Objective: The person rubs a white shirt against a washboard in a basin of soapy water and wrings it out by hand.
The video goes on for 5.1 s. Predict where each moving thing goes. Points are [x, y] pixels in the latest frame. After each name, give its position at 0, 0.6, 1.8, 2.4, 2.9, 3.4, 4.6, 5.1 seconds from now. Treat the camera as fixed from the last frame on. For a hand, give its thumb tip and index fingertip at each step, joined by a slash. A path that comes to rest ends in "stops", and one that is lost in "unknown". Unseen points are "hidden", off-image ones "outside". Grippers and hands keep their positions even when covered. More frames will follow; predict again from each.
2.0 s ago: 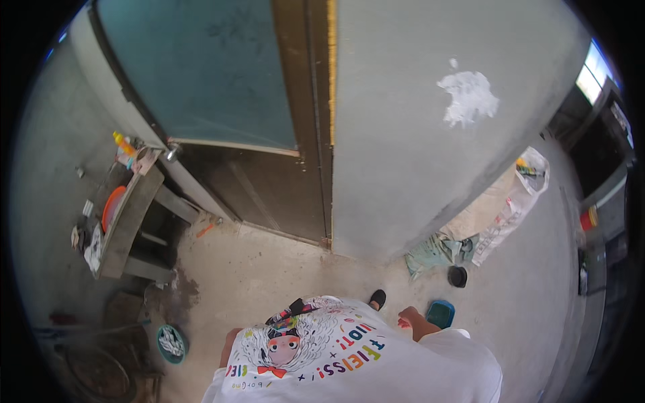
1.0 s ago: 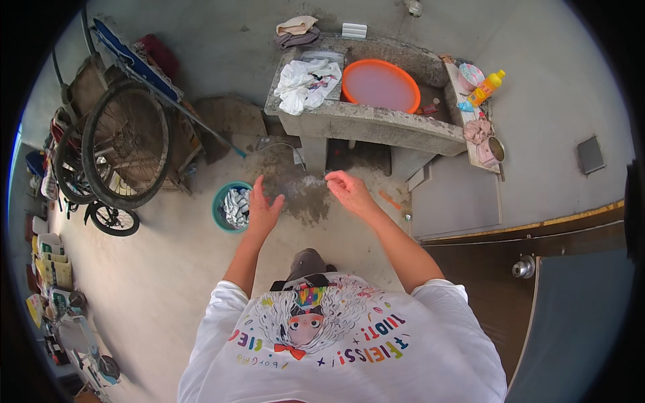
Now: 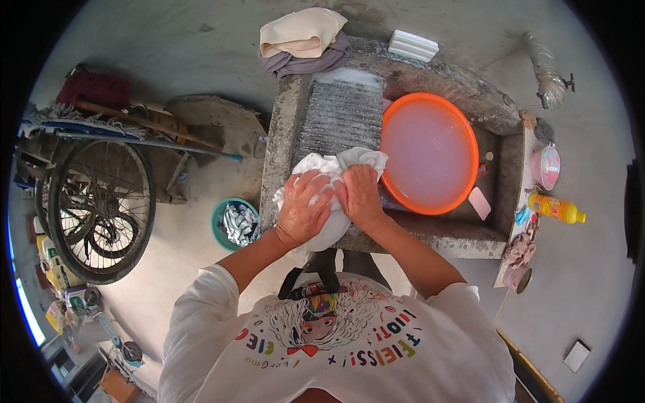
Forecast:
white T-shirt with butterfly print: [331, 186] [334, 156] [342, 190] [336, 129] [335, 125] [331, 126] [344, 180] [338, 156]
left hand: [327, 203]/[333, 190] [338, 135]/[343, 115] [348, 167]/[348, 153] [331, 121]/[328, 106] [328, 111]/[326, 100] [329, 116]/[326, 108] [347, 159]/[346, 145] [334, 139]/[334, 132]
right hand: [335, 177]/[343, 170] [337, 123]/[341, 111] [349, 168]/[350, 150] [348, 121]/[348, 112] [350, 114]/[350, 104] [346, 118]/[347, 108] [356, 167]/[358, 154] [351, 147]/[353, 136]

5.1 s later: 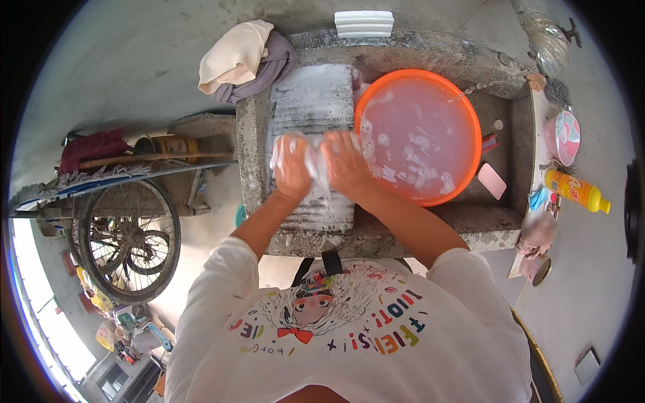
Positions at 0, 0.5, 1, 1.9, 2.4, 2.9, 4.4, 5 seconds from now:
white T-shirt with butterfly print: [316, 161] [316, 152] [313, 140] [321, 151] [320, 142] [319, 134] [329, 140] [324, 191]
left hand: [306, 148]/[304, 141] [320, 142]/[315, 127] [298, 127]/[296, 119] [315, 136]/[310, 125] [314, 124]/[305, 113] [304, 118]/[298, 110] [316, 122]/[310, 118] [316, 168]/[314, 155]
right hand: [323, 152]/[324, 140] [326, 146]/[329, 133] [317, 129]/[319, 111] [326, 137]/[324, 128] [323, 122]/[327, 113] [319, 112]/[327, 106] [328, 125]/[330, 120] [328, 171]/[324, 162]

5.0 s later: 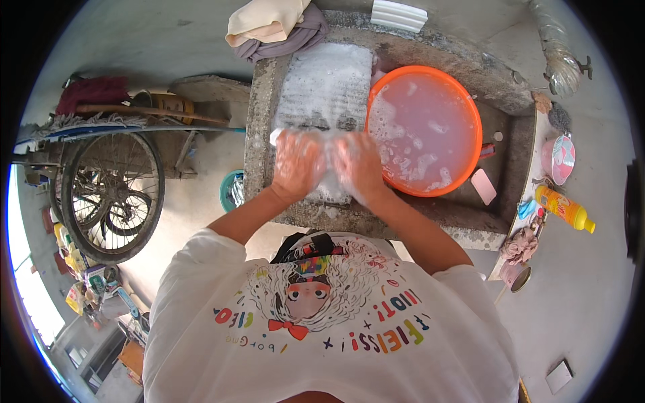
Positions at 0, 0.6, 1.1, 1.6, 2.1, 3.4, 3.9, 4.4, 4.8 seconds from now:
white T-shirt with butterfly print: [326, 163] [338, 128] [285, 164] [224, 174] [189, 57] [250, 195] [298, 151] [308, 149] [313, 148]
left hand: [323, 139]/[324, 126] [310, 123]/[299, 111] [211, 148]/[220, 130] [84, 134]/[76, 110] unknown
right hand: [333, 144]/[331, 135] [378, 103]/[374, 100] [456, 70]/[445, 39] unknown

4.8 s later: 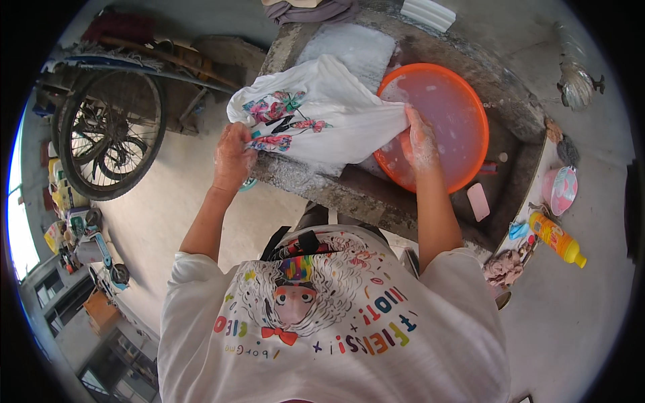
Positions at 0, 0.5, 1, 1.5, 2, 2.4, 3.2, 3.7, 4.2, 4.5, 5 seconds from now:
white T-shirt with butterfly print: [317, 113] [274, 110] [308, 92] [324, 132] [329, 126] [359, 88] [343, 81] [337, 81] [337, 83] [328, 110] [335, 99]
left hand: [248, 150]/[246, 139] [209, 104]/[200, 93] [250, 125]/[252, 115] [321, 131]/[324, 115] [327, 105]/[332, 95] [343, 57]/[345, 49] [342, 58]/[336, 56] [333, 60]/[335, 53] [332, 68]/[333, 60] [329, 101]/[328, 91] [331, 88]/[332, 75]
right hand: [412, 105]/[398, 103] [361, 112]/[369, 86] [362, 93]/[364, 73] [333, 134]/[337, 123] [344, 116]/[345, 103] [426, 110]/[426, 107] [354, 70]/[357, 60] [353, 68]/[360, 63] [348, 72]/[357, 69] [341, 97]/[347, 92] [346, 89]/[352, 82]

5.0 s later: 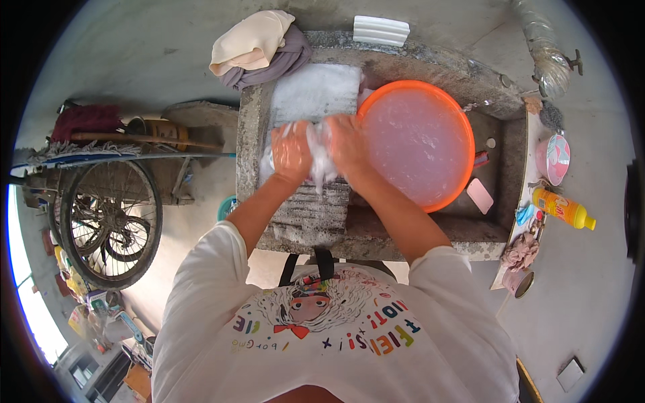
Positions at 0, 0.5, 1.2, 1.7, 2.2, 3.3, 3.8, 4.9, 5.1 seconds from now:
white T-shirt with butterfly print: [316, 151] [316, 148] [319, 163] [322, 173] [320, 178] [317, 191] [316, 164] [320, 153] [305, 159]
left hand: [309, 140]/[306, 127] [311, 133]/[307, 124] [311, 151]/[308, 142] [310, 160]/[312, 146] [311, 169]/[310, 155] [312, 190]/[313, 178] [305, 153]/[307, 145] [275, 173]/[261, 159] [249, 198]/[239, 188]
right hand: [323, 139]/[327, 129] [324, 140]/[327, 128] [324, 156]/[328, 143] [329, 162]/[329, 149] [330, 169]/[330, 157] [328, 182]/[330, 169] [328, 156]/[330, 144] [387, 109]/[376, 106] [404, 106]/[389, 99]

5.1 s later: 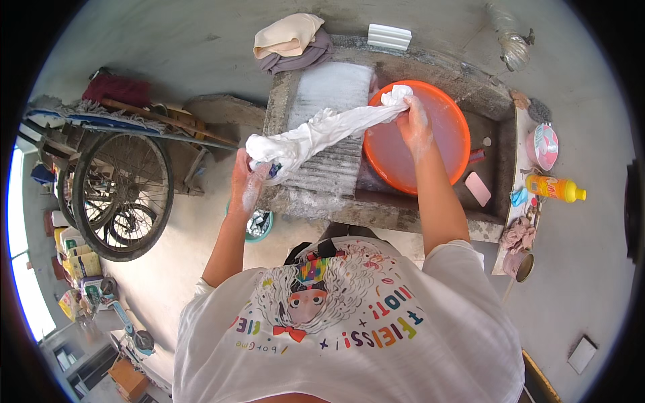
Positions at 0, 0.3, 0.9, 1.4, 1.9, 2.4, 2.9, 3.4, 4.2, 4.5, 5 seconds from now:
white T-shirt with butterfly print: [322, 131] [307, 143] [328, 134] [327, 144] [332, 155] [331, 162] [330, 166] [329, 168] [331, 119] [339, 130] [317, 143]
left hand: [270, 160]/[262, 152] [295, 142]/[283, 133] [328, 120]/[320, 113] [319, 139]/[319, 131] [327, 152]/[325, 138] [320, 151]/[327, 139] [333, 160]/[331, 148] [328, 165]/[332, 153] [322, 105]/[315, 98] [284, 127]/[279, 125] [213, 184]/[218, 174]
right hand: [406, 94]/[394, 89] [315, 126]/[323, 122] [336, 131]/[340, 124] [340, 137]/[337, 128] [345, 147]/[342, 134] [346, 162]/[341, 151] [342, 161]/[341, 149] [337, 170]/[337, 156] [345, 98]/[355, 91] [403, 113]/[396, 114] [411, 82]/[397, 82]

